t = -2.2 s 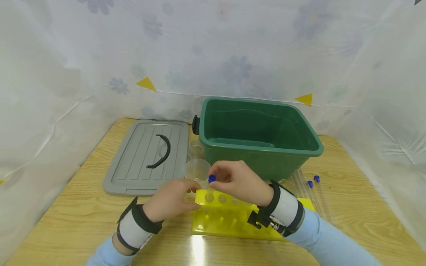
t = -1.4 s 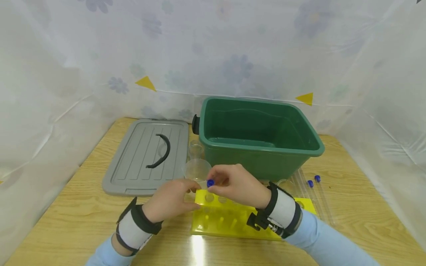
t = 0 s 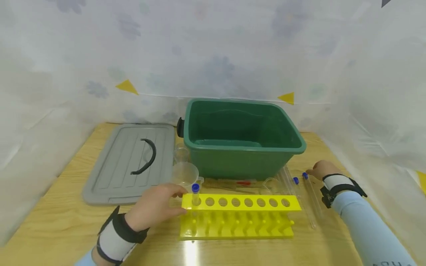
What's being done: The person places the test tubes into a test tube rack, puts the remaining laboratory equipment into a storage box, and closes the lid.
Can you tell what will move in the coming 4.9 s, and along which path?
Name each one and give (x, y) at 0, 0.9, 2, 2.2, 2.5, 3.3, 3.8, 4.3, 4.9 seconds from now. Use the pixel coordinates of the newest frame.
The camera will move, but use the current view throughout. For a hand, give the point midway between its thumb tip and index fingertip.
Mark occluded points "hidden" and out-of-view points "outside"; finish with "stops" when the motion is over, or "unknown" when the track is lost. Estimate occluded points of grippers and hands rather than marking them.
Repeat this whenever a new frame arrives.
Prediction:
blue-capped test tube: (313, 197) hidden (323, 175) (323, 176) (323, 176) (288, 177) (270, 179) (260, 182) (249, 184)

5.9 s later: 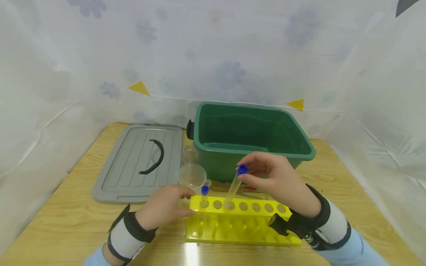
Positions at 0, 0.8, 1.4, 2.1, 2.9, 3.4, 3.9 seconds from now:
blue-capped test tube: (234, 188) (223, 191) (218, 201) (217, 206) stops
right hand: (241, 173) (227, 176) (223, 186) (219, 192) (219, 194) (268, 171) (327, 167)

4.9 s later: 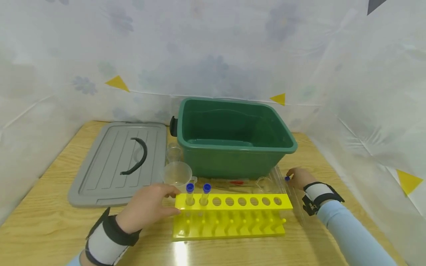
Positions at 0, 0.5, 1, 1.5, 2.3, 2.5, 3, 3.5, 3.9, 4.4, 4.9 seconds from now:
blue-capped test tube: (296, 202) (297, 203) (307, 194) (310, 182) (305, 176) (294, 174) (259, 184) (248, 184) (242, 183) (232, 184) (228, 186)

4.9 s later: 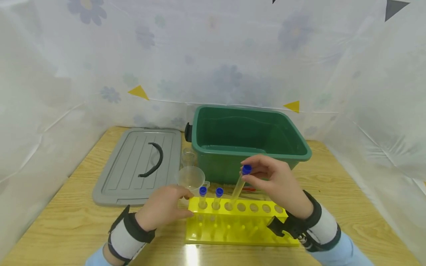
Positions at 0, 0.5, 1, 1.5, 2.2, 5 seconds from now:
blue-capped test tube: (238, 188) (234, 194) (231, 200) (229, 204) (228, 207) (228, 211)
right hand: (243, 173) (238, 178) (235, 186) (233, 191) (230, 194) unknown

